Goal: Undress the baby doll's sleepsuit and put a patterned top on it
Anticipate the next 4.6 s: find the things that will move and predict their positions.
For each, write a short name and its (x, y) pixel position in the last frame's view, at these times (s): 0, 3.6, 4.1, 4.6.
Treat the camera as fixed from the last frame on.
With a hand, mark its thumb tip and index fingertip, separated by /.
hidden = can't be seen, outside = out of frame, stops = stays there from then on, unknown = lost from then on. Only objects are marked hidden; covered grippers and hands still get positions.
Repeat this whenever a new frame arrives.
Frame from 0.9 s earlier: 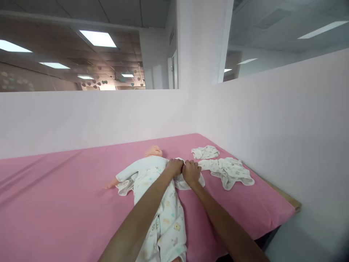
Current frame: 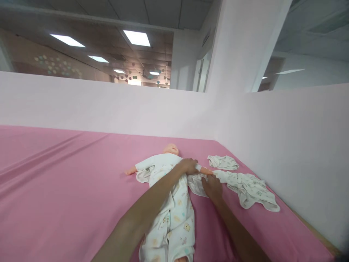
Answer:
patterned baby pants: (173, 211) hidden (166, 204) (167, 204)
cream patterned baby shirt: (197, 184) (91, 170) stops

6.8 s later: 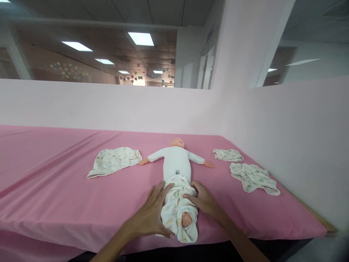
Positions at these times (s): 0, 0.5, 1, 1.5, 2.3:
patterned baby pants: (179, 206) (178, 210) (179, 209) (178, 233) (166, 233)
left hand: (171, 238)/(170, 184) (167, 222)/(168, 187) (172, 212)/(168, 188) (163, 243)/(170, 210) (153, 234)/(163, 214)
right hand: (184, 194)/(189, 190) (187, 210)/(188, 197) (186, 210)/(187, 197) unknown

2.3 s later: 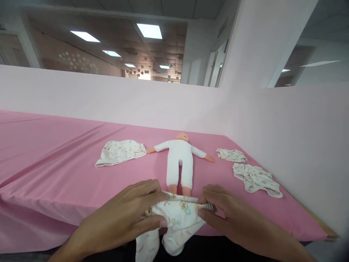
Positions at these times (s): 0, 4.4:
patterned baby pants: (173, 220) (81, 182)
patterned snap-front baby top: (257, 179) (236, 203)
left hand: (161, 219)/(170, 204) (199, 177)/(192, 183)

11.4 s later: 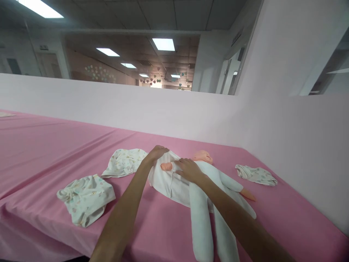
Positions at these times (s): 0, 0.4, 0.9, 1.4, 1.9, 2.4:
baby doll: (207, 176) (206, 176) (201, 182) (207, 184) (207, 184) (201, 176)
patterned snap-front baby top: (172, 182) (171, 175) (175, 185) (178, 171) (184, 183) (180, 175)
left hand: (172, 150)/(168, 152) (179, 139)/(175, 145) (193, 165)/(192, 164) (196, 184)/(195, 175) (196, 176)/(197, 174) (231, 190)/(238, 184)
right hand: (179, 170)/(179, 163) (174, 165)/(175, 160) (183, 164)/(184, 160) (188, 157)/(190, 154) (221, 182)/(223, 182) (236, 201)/(240, 202)

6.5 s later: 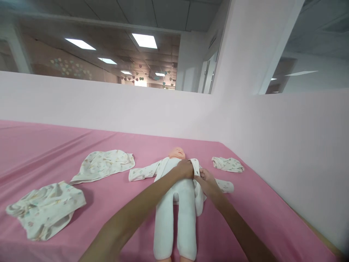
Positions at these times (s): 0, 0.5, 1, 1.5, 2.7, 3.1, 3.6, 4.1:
patterned snap-front baby top: (191, 177) (174, 176) (179, 185) stops
left hand: (196, 171)/(195, 167) (157, 174)/(157, 178) (179, 174)/(180, 170) (176, 158)/(171, 156) (174, 155)/(173, 159) (173, 154)/(175, 155) (176, 156)/(178, 156) (178, 158)/(178, 160)
right hand: (195, 175)/(193, 172) (194, 185)/(192, 182) unknown

